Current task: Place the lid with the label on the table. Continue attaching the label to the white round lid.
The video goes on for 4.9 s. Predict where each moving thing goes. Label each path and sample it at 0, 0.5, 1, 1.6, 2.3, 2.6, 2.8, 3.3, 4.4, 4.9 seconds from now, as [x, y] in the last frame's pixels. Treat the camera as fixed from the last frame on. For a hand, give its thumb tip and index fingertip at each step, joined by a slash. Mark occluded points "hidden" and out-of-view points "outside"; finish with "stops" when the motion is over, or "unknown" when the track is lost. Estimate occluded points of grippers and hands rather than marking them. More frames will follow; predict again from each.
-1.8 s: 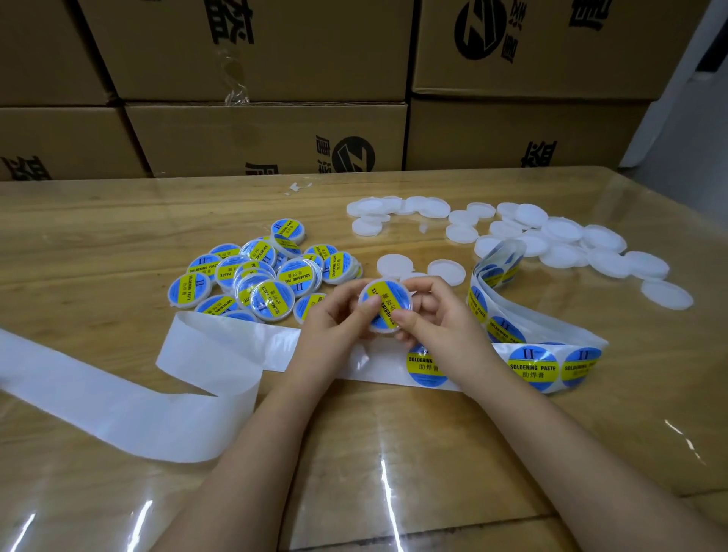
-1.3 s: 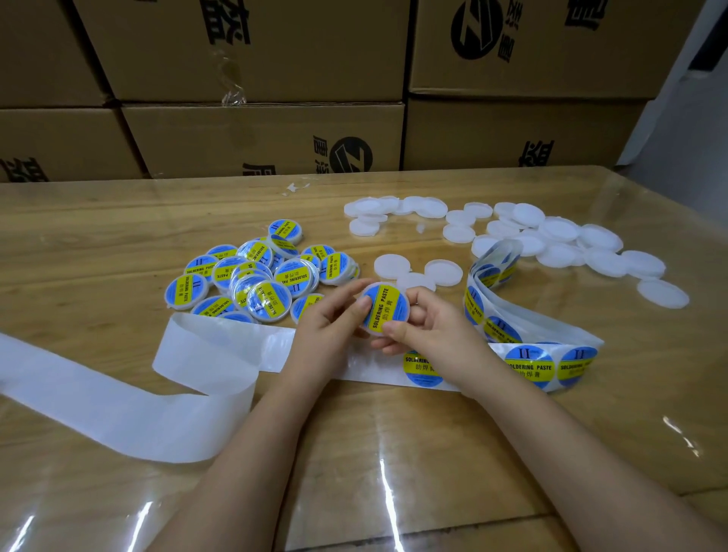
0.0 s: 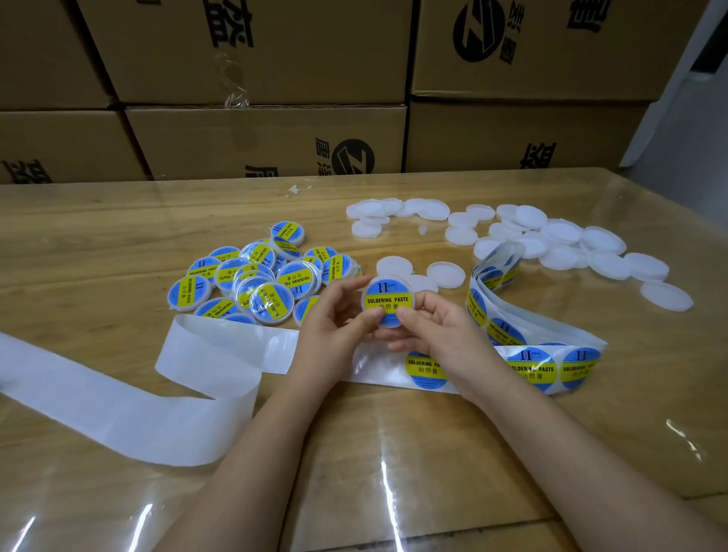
white round lid with blue-yellow label: [388, 302] [389, 309] [331, 290] [312, 308] [304, 312] stops
white round lid: [420, 287] [420, 287] [420, 287] [408, 304] [406, 320] [383, 311] [386, 311] [334, 300] [368, 308] [368, 298]
long white backing strip of labels: [370, 363] [370, 363] [370, 363] [370, 363] [370, 363] [370, 363] [370, 363] [349, 373] [342, 388] [370, 366]
round blue-yellow label: [428, 368] [428, 368] [428, 368] [428, 368] [428, 368] [428, 368] [428, 368] [394, 372] [370, 378] [398, 301]
left hand: [379, 312]/[377, 281] [373, 301]/[382, 274] [322, 289]/[323, 263] [306, 301]/[289, 264] [383, 329]/[388, 313] [383, 321]/[383, 300] [385, 319]/[369, 333] [329, 296]/[318, 310] [370, 319]/[355, 332] [353, 305]/[354, 308]
right hand: [394, 309]/[390, 314] [400, 297]/[384, 314] [414, 302]/[409, 310] [409, 318]/[411, 294] [398, 330]/[408, 309] [386, 332]/[383, 295] [410, 304]/[399, 275] [410, 349]/[375, 326] [367, 356]/[365, 354] [419, 292]/[418, 289]

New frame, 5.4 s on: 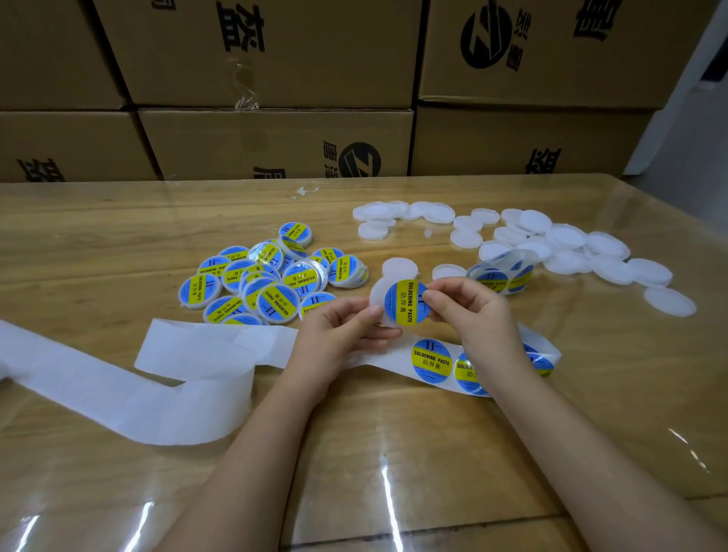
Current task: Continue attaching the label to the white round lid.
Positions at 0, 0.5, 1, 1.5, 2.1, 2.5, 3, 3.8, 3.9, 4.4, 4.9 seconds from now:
white round lid: [392, 300] [399, 307] [399, 306] [403, 312] [398, 305] [390, 319] [380, 333] [391, 345] [390, 342] [392, 301] [392, 306]
round blue-yellow label: [407, 303] [404, 307] [402, 307] [407, 314] [398, 305] [390, 319] [380, 333] [391, 345] [390, 342] [392, 301] [392, 306]
left hand: [380, 306]/[390, 304] [386, 314]/[396, 313] [386, 315]/[395, 312] [396, 322]/[401, 321] [383, 305]/[393, 311] [370, 294]/[377, 320] [386, 304]/[373, 327] [387, 302]/[389, 333] [382, 301]/[385, 332] [399, 311]/[386, 282] [381, 299]/[387, 279]
right hand: [425, 292]/[423, 288] [420, 297]/[419, 295] [419, 299]/[419, 297] [414, 301]/[420, 301] [399, 317]/[395, 278] [393, 320]/[388, 307] [383, 337]/[376, 309] [393, 316]/[392, 325] [394, 318]/[388, 321] [405, 310]/[398, 280] [401, 312]/[399, 289]

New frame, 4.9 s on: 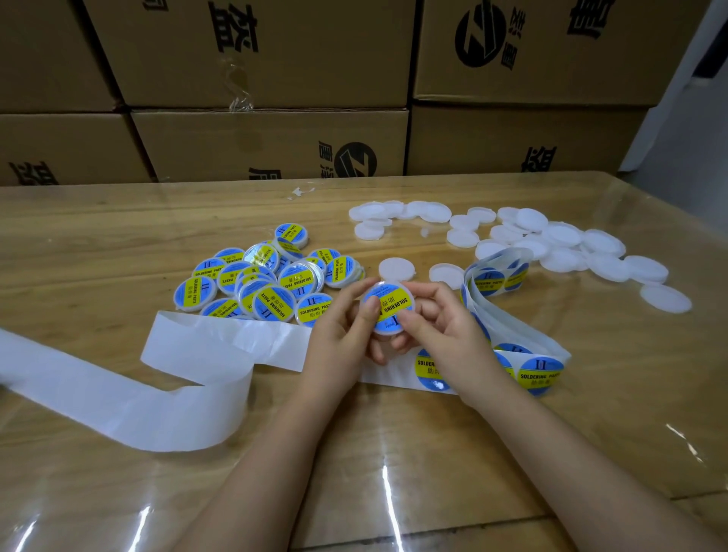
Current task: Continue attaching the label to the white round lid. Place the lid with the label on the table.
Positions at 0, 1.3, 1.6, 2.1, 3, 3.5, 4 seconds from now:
white round lid: [388, 307] [302, 296] [302, 311] [297, 317] stops
white round lid: [396, 270] [396, 270] [396, 270] [396, 270] [388, 296] [388, 293] [386, 288]
long white backing strip of labels: [384, 371] [384, 371] [384, 371] [395, 382] [379, 373] stops
round blue-yellow label: [388, 307] [302, 296] [302, 311] [297, 317] stops
left hand: [378, 300]/[383, 280] [302, 312]/[273, 271] [351, 313]/[362, 296] [399, 353]/[410, 333] [387, 329]/[391, 310] [377, 307]/[384, 295] [358, 282]/[385, 287]
right hand: [397, 313]/[395, 290] [405, 328]/[395, 320] [414, 325]/[411, 312] [426, 299]/[406, 262] [376, 298]/[381, 275] [408, 290]/[408, 285] [400, 298]/[395, 297]

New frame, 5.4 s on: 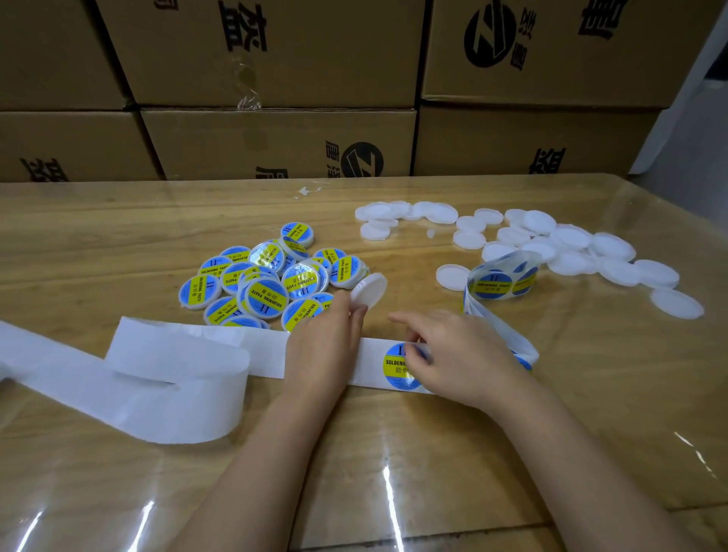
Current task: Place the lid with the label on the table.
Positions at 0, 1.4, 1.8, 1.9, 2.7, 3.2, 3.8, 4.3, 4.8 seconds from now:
white round lid: [369, 291] [377, 300] [370, 291] [369, 289] [397, 299] [399, 302] [401, 305] [403, 306] [399, 296]
round blue-yellow label: [404, 366] [388, 360] [396, 305] [408, 291] [409, 298] [406, 303] [405, 307] [404, 308] [396, 296]
round blue-yellow label: hidden [430, 368] [430, 384] stops
left hand: [360, 300]/[345, 311] [379, 318]/[371, 328] [365, 306]/[367, 311] [368, 305]/[372, 299] [393, 314]/[398, 295] [395, 316]/[400, 297] [398, 318]/[402, 297] [398, 318]/[404, 299] [381, 304]/[392, 304]
right hand: [404, 338]/[379, 307] [384, 336]/[377, 336] [415, 296]/[414, 290] [428, 282]/[427, 276] [424, 286]/[420, 278] [423, 288]/[417, 281] [420, 292]/[416, 285] [415, 295]/[424, 284] [396, 311]/[402, 264]

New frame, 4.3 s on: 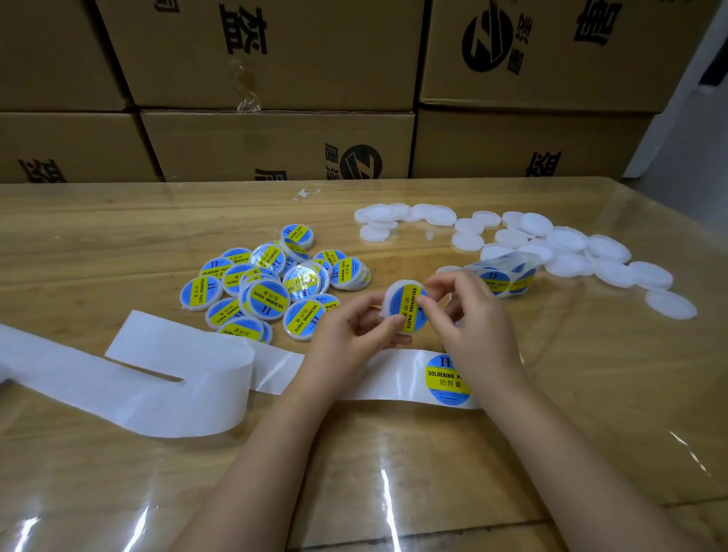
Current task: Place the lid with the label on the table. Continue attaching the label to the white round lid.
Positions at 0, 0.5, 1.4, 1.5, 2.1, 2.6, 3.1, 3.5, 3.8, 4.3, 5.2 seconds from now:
white round lid: [405, 307] [401, 297] [414, 337] [416, 333] [399, 314] [392, 325] [388, 337] [330, 311] [326, 307] [310, 311] [304, 315]
long white backing strip of labels: [381, 376] [381, 376] [381, 376] [381, 376] [381, 376] [381, 376] [381, 376] [375, 377] [379, 374] [384, 374] [368, 386]
round blue-yellow label: [408, 308] [401, 297] [414, 337] [416, 333] [399, 314] [392, 325] [388, 337] [330, 311] [326, 307] [310, 311] [304, 315]
round blue-yellow label: [448, 379] [448, 379] [448, 379] [448, 379] [448, 379] [448, 379] [448, 379] [448, 379] [448, 379] [448, 379] [410, 388]
left hand: [400, 319]/[406, 300] [383, 305]/[394, 305] [408, 306]/[418, 306] [414, 310]/[413, 294] [383, 298]/[399, 292] [372, 289]/[379, 313] [391, 302]/[391, 324] [310, 274]/[320, 308] [333, 284]/[313, 307] [306, 304]/[276, 264] [369, 367]/[367, 364]
right hand: [417, 296]/[425, 286] [398, 311]/[404, 265] [409, 295]/[420, 308] [414, 291]/[415, 301] [404, 308]/[393, 282] [397, 310]/[391, 296] [399, 312]/[385, 312] [413, 307]/[428, 289] [438, 304]/[478, 305] [447, 297]/[484, 299] [486, 296]/[513, 312]

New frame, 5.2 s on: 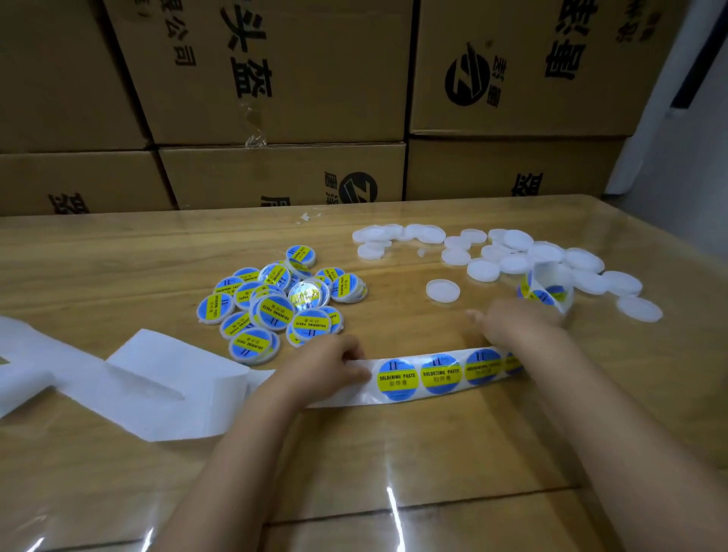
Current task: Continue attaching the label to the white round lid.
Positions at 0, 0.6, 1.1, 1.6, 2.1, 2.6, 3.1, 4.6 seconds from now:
white round lid: [442, 290] [438, 295] [392, 296] [389, 298] [367, 294] [380, 308] [387, 314] [380, 302]
long white backing strip of labels: [364, 384] [327, 376] [288, 374] stops
round blue-yellow label: [397, 379] [426, 377] [379, 356] [384, 358] [384, 358] [379, 364] [376, 371] [408, 296]
left hand: [366, 369]/[364, 366] [414, 346]/[423, 341] [363, 321]/[372, 317] [369, 306]/[383, 299] [362, 309]/[359, 306] [372, 320]/[367, 329] [382, 331]/[378, 337] [375, 314]/[379, 320]
right hand: [470, 304]/[496, 319] [454, 297]/[449, 297] [406, 285]/[404, 284] [409, 297]/[409, 285] [398, 333]/[388, 316] [390, 344]/[373, 338] [387, 354]/[365, 345] [425, 291]/[421, 284]

